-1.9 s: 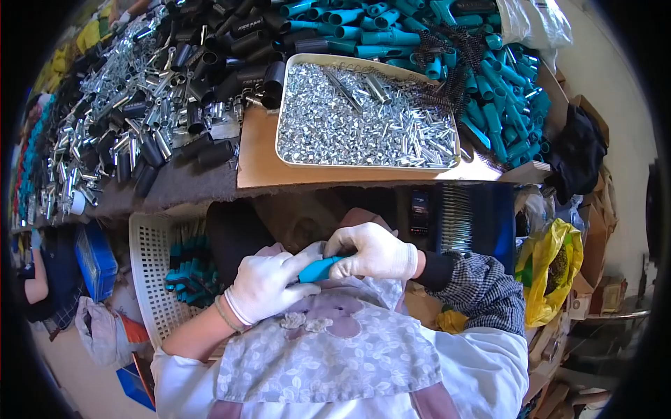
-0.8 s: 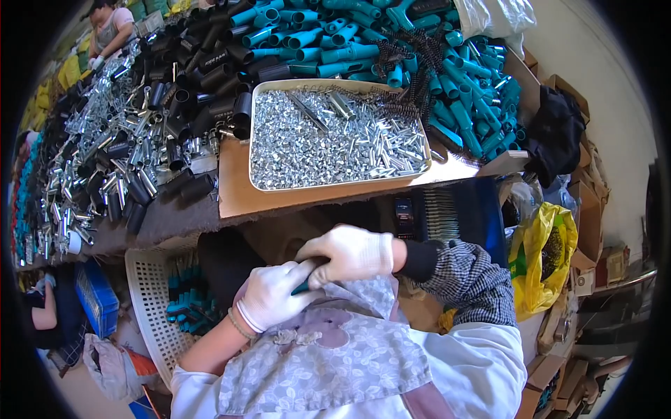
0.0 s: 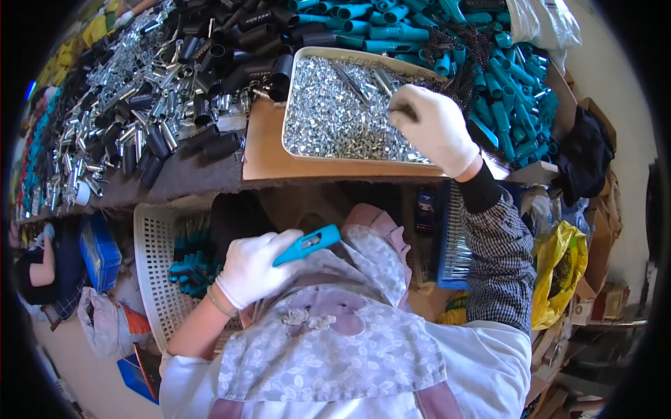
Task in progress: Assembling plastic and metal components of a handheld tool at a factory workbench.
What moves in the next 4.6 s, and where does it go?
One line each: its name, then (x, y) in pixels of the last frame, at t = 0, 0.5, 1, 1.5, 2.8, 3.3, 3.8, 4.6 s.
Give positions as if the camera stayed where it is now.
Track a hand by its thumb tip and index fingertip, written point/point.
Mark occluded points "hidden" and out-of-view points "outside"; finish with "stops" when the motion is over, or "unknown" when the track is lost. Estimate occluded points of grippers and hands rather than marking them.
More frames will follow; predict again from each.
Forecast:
teal plastic tube with metal barrel: (307, 244) (303, 243) (306, 253) (307, 232) (300, 240) (302, 241) (309, 228) (270, 196)
left hand: (305, 263)/(301, 237) (308, 258)/(302, 232) (313, 265)/(309, 238) (296, 246)/(298, 219) (297, 256)/(294, 197) (293, 258)/(293, 201) (293, 253)/(296, 220) (270, 230)/(262, 202)
right hand: (394, 116)/(394, 109) (326, 235)/(325, 232) (327, 248)/(323, 232) (316, 212)/(320, 207) (301, 224)/(299, 219) (308, 253)/(296, 230) (364, 139)/(364, 128) (278, 219)/(282, 212)

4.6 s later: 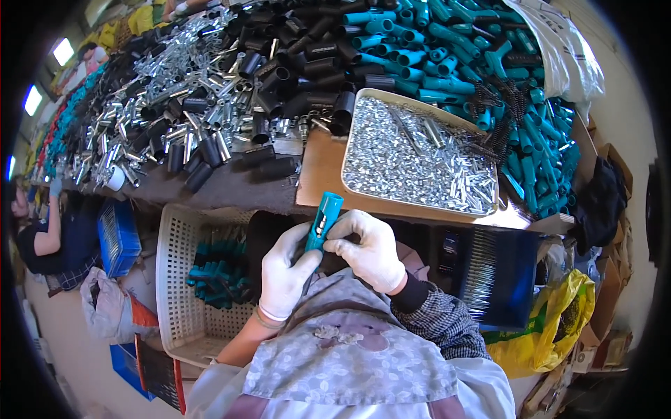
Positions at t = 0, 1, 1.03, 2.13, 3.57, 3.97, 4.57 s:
teal plastic tube with metal barrel: (322, 223) (267, 242) (274, 242) (355, 257) (331, 234) (317, 223) (311, 215)
black plastic sleeve: (278, 168) (291, 178) (296, 184) (386, 210) (338, 229) (322, 218) (312, 212)
dark coil spring: hidden hidden hidden hidden (371, 208) (343, 198) (324, 195)
left hand: (317, 255)/(312, 227) (260, 254)/(267, 235) (266, 255)/(273, 237) (340, 272)/(344, 252) (353, 253)/(333, 219) (340, 239)/(321, 208) (325, 219)/(309, 213)
right hand: (327, 245)/(332, 239) (299, 178)/(299, 157) (306, 182)/(304, 160) (391, 208)/(390, 177) (379, 210)/(378, 204) (434, 54)/(439, 55) (470, 13)/(482, 18)

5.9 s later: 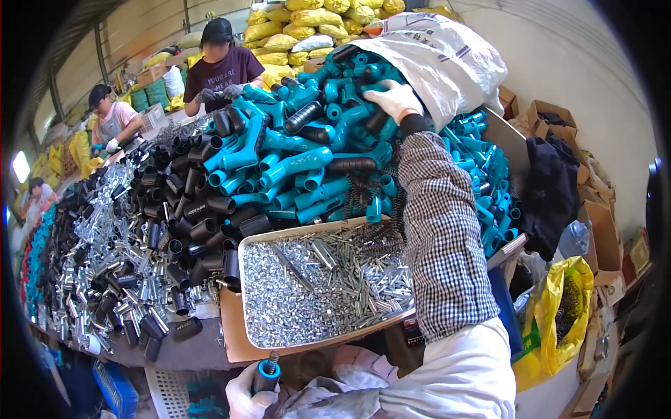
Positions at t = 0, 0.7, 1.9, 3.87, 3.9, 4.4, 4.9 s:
teal plastic tube with metal barrel: (265, 381) (267, 392) outside (226, 404) (226, 403) outside outside
black plastic sleeve: (265, 379) (268, 390) outside (244, 396) (240, 392) outside (290, 418)
teal pistol-grip handle with black pad: hidden hidden (334, 387) (298, 386) (282, 379) (307, 413) (312, 418)
teal pistol-grip handle with black pad: (250, 141) (248, 234) (238, 262) stops
teal pistol-grip handle with black pad: (362, 161) (350, 200) (338, 239) stops
left hand: (272, 394)/(268, 376) (277, 411)/(268, 375) outside/(289, 413) (251, 412)/(239, 399) (251, 411)/(239, 400) (276, 417)/(263, 412) (286, 416)/(273, 410)
right hand: (358, 96)/(375, 85) (320, 116)/(320, 87) (325, 418)/(299, 415) (301, 407)/(274, 373) (309, 405)/(275, 364) (304, 403)/(286, 393) (296, 412)/(278, 403)

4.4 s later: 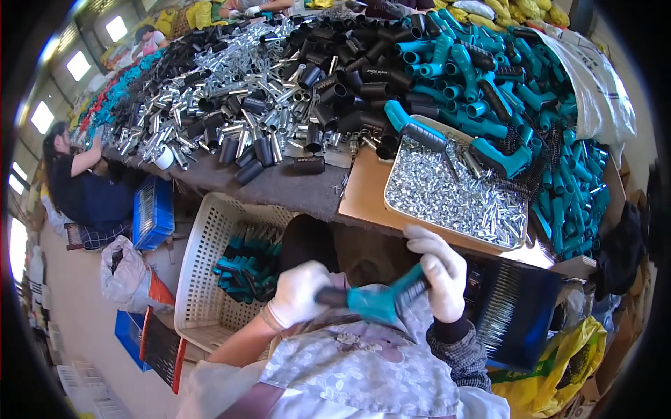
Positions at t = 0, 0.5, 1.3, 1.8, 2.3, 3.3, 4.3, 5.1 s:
teal plastic tube with metal barrel: (312, 296) (327, 301) (348, 284) (389, 258) (387, 265) (386, 293) stops
black plastic sleeve: (331, 297) (346, 303) (371, 293) (393, 290) hidden hidden hidden hidden
teal pistol-grip handle with black pad: (386, 300) (386, 307) (405, 310) (397, 313) (441, 285) (447, 295) stops
stepped steel nozzle insert: hidden hidden hidden hidden (355, 237) (352, 279) (337, 268) (335, 270)
left hand: (334, 295)/(326, 284) (344, 299)/(335, 286) (347, 281)/(346, 275) (356, 140)/(355, 137) (347, 228)/(348, 226) (347, 289)/(357, 279) (346, 154)/(344, 155) (345, 159)/(344, 154)
right hand: (419, 276)/(402, 260) (405, 282)/(393, 265) (386, 275)/(383, 266) (387, 264)/(373, 252) (373, 276)/(378, 240) (372, 301)/(371, 284) stops

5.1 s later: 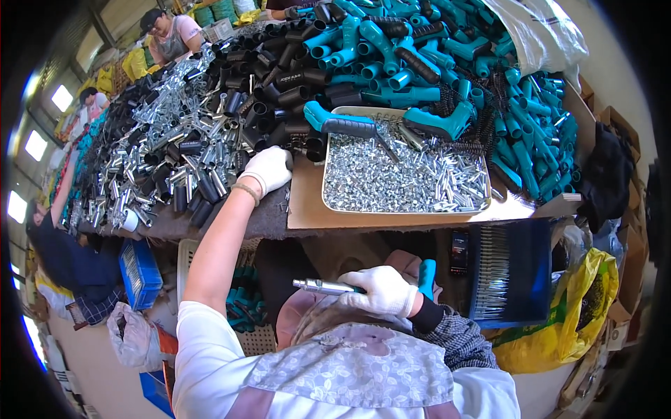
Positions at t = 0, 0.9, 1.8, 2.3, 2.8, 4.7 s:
teal plastic tube with metal barrel: (354, 289) (355, 293) (354, 293) (350, 296) (359, 282) (372, 300)
stepped steel nozzle insert: (303, 284) (306, 288) (304, 288) (299, 292) (314, 274) hidden
left hand: (287, 173)/(286, 168) (265, 177)/(265, 176) (266, 180)/(262, 179) (281, 179)/(275, 178) (241, 373)/(239, 370) (339, 315)/(346, 300)
right hand: (342, 301)/(341, 283) (343, 303)/(343, 287) (342, 305)/(343, 287) (339, 309)/(337, 290) (346, 295)/(345, 278) (364, 316)/(358, 302)

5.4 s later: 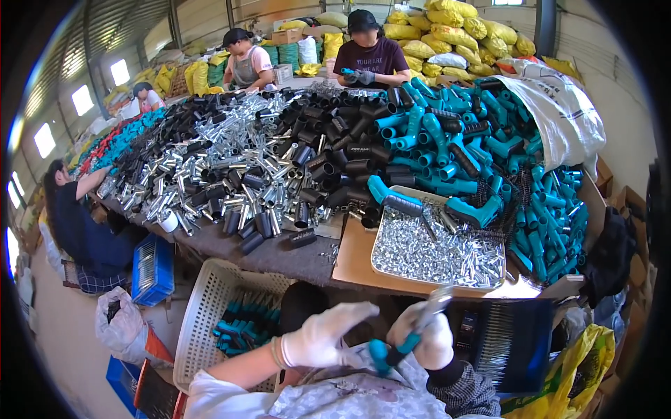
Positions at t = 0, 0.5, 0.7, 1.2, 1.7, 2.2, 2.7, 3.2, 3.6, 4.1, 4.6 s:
teal pistol-grip handle with black pad: (380, 356) (352, 345) (349, 346) (363, 339) (363, 334) (363, 330) (241, 315) (256, 333) hidden hidden hidden
left hand: (361, 364)/(371, 314) (352, 353)/(354, 329) (354, 350)/(352, 333) (364, 342)/(357, 332) (362, 342)/(358, 336) (360, 336)/(355, 327) (241, 330)/(234, 322) (272, 345)/(271, 342) (274, 305)/(274, 295) (272, 225)/(275, 215) (319, 232)/(327, 208)
right hand: (426, 329)/(408, 328) (359, 322)/(361, 321) (357, 331)/(356, 329) (353, 307)/(351, 301) (357, 316)/(358, 316) (366, 309)/(364, 309) (392, 321)/(383, 321) (380, 329)/(373, 330) (362, 299)/(352, 293) (352, 255)/(349, 244) (341, 264)/(336, 240)

